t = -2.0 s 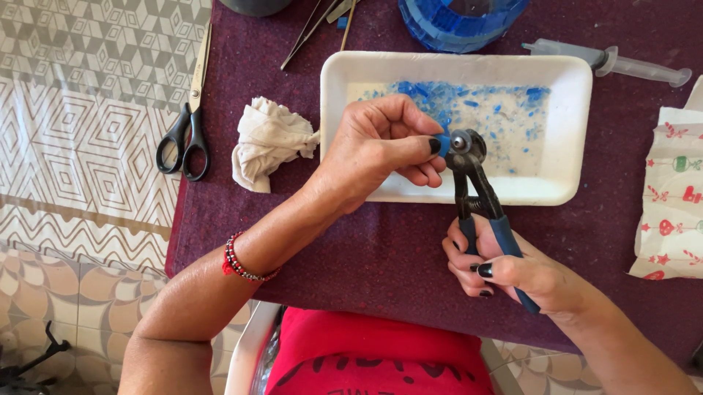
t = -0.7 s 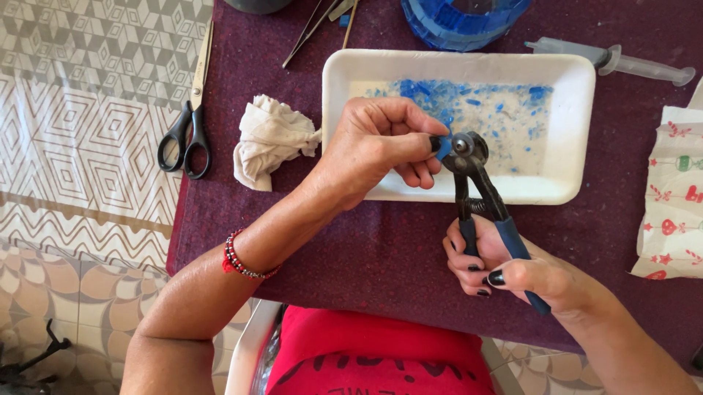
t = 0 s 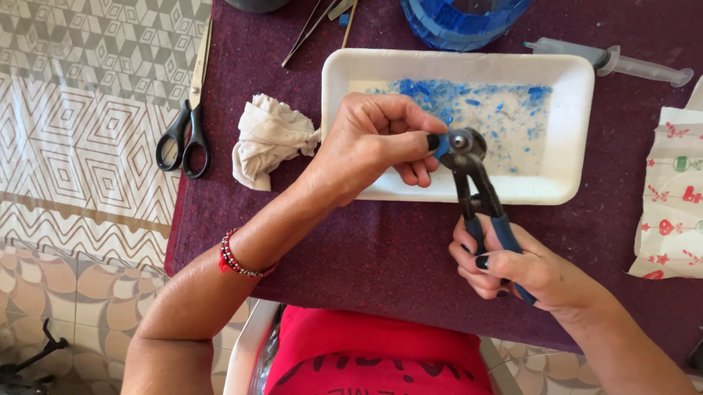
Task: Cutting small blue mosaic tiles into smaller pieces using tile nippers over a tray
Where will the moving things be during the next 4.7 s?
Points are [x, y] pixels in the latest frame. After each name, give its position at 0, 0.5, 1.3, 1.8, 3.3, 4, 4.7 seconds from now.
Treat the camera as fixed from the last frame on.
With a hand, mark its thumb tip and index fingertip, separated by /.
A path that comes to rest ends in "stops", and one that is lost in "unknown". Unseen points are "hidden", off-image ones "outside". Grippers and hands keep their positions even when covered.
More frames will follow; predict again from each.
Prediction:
tile nippers with blue handles: [475, 184] [515, 195] [408, 237] stops
small blue mosaic tile: [442, 144] [439, 103] [441, 122] [446, 127] outside stops
left hand: [433, 142]/[444, 135] [406, 124]/[445, 91] [434, 121]/[445, 114] [434, 126]/[445, 114] [428, 28]/[440, 5] [423, 100]/[436, 85] [398, 160]/[400, 152]
right hand: [485, 259]/[472, 253] [510, 277]/[487, 250] [421, 264]/[437, 215] [425, 268]/[438, 243] outside [489, 113]/[475, 97] [425, 166]/[432, 169]

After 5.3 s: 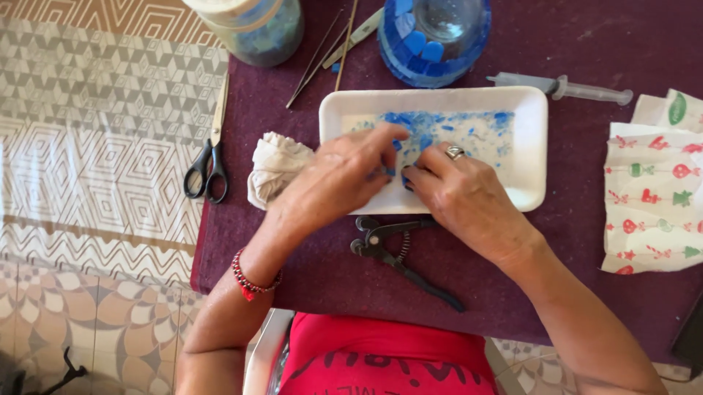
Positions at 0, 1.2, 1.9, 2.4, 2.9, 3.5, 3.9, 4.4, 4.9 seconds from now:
tile nippers with blue handles: [400, 247] [399, 247] [425, 274] [462, 155] [498, 108] [469, 170] [456, 176] stops
small blue mosaic tile: hidden hidden hidden [477, 169] [429, 116] [422, 135] [422, 139] [423, 142] [421, 145]
left hand: [385, 177]/[400, 147] [411, 179]/[409, 185] [418, 158]/[422, 157] [469, 168]/[471, 166] [427, 120]/[423, 125] [420, 141]/[426, 124] [417, 139]/[428, 125] [417, 143]/[429, 130] [416, 144]/[424, 134]
right hand: [416, 179]/[417, 181] [428, 299]/[424, 221] [437, 307]/[421, 256] [451, 186]/[446, 141] [478, 197]/[469, 174] [493, 248]/[465, 238] [481, 251]/[448, 240] [480, 253]/[451, 239] [473, 254]/[459, 246]

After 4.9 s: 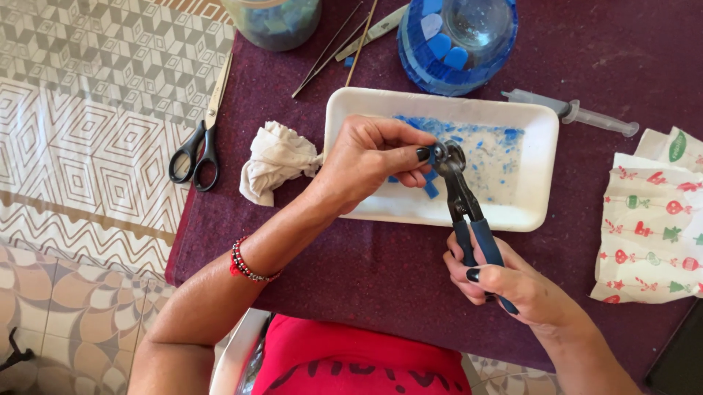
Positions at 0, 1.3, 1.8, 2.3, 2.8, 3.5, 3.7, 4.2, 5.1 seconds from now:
tile nippers with blue handles: [460, 194] [459, 198] [457, 198] [456, 198] [452, 198] [448, 200] [449, 200] [446, 197] [454, 194]
small blue mosaic tile: [431, 154] [433, 155] [430, 155] [429, 156] [426, 156] [425, 157] [425, 157] [425, 161] [423, 141]
left hand: [426, 152]/[434, 143] [426, 155]/[426, 145] [427, 156]/[423, 147] [421, 157]/[422, 148] [418, 158]/[420, 149] [417, 160]/[417, 150] [417, 161]/[417, 149] [420, 163]/[417, 154] [415, 139]/[422, 136]
right hand: [477, 274]/[458, 262] [471, 288]/[442, 263] [474, 284]/[441, 266] [473, 282]/[447, 268] [473, 275]/[450, 268] [462, 280]/[438, 268] [461, 281]/[442, 268] [454, 273]/[445, 268] [468, 275]/[447, 263]

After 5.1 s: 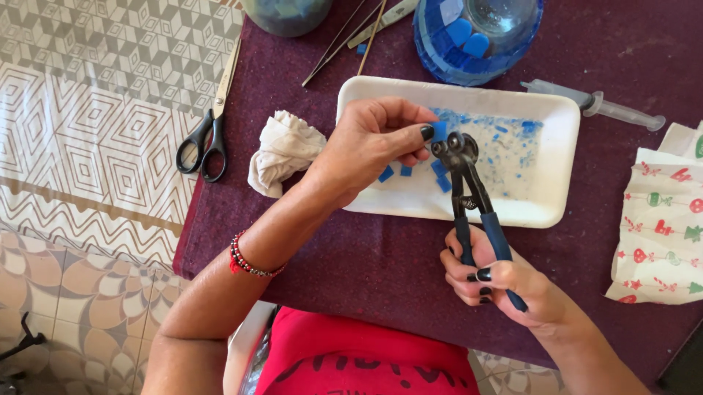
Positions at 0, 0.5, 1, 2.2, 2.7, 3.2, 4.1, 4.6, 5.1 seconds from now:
small blue mosaic tile: [437, 132] [437, 140] [436, 154] [438, 143] [438, 153] stops
left hand: [429, 129]/[436, 126] [422, 139]/[443, 132] [424, 156]/[446, 146] [431, 147]/[436, 136] [429, 161]/[431, 144] stops
right hand: [482, 271]/[458, 259] [482, 279]/[454, 256] [476, 286]/[448, 264] [473, 276]/[450, 257] [480, 285]/[444, 264] [477, 292]/[445, 265] [480, 281]/[456, 265] [476, 283]/[449, 264] [472, 282]/[452, 264]

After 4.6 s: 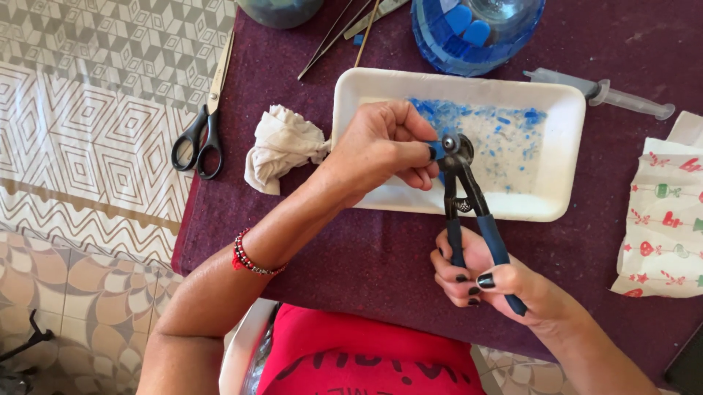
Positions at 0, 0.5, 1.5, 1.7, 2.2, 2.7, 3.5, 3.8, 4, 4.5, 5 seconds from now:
small blue mosaic tile: [437, 150] [436, 150] [438, 146] [437, 147] [437, 147] [437, 148] [439, 140] [435, 136] [440, 136] [439, 143] [439, 145]
left hand: [426, 157]/[431, 141] [427, 157]/[431, 141] [430, 154]/[435, 141] [429, 154]/[434, 141] [429, 153]/[434, 140] [428, 152]/[430, 140] [438, 146]/[437, 130] [422, 146]/[427, 127] [425, 146]/[441, 125] [434, 145]/[433, 140] [435, 146]/[434, 139]
right hand: [477, 281]/[450, 261] [473, 280]/[453, 261] [471, 289]/[432, 255] [472, 287]/[435, 255] [471, 288]/[432, 252] [467, 277]/[447, 262] [465, 271]/[450, 258] [481, 270]/[454, 254] [475, 276]/[452, 253] [479, 278]/[449, 258] [483, 279]/[448, 260]

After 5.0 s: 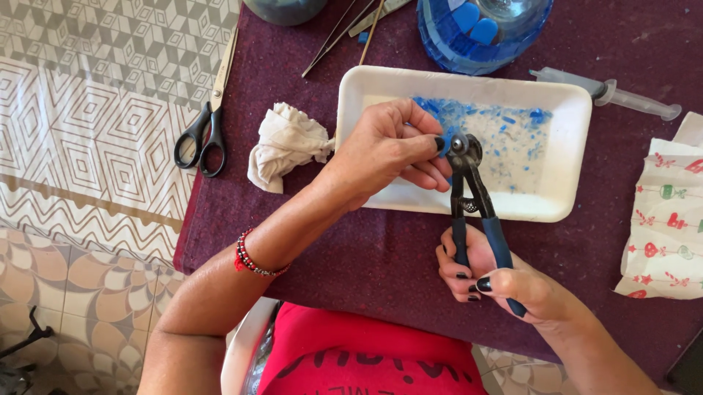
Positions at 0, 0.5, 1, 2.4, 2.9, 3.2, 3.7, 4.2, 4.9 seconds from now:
right hand: [489, 279]/[453, 260] [484, 282]/[453, 256] [480, 273]/[453, 259] [482, 272]/[458, 263] [492, 279]/[448, 260] [483, 279]/[451, 263] [484, 274]/[452, 264] [472, 274]/[459, 260] [487, 287]/[452, 263]

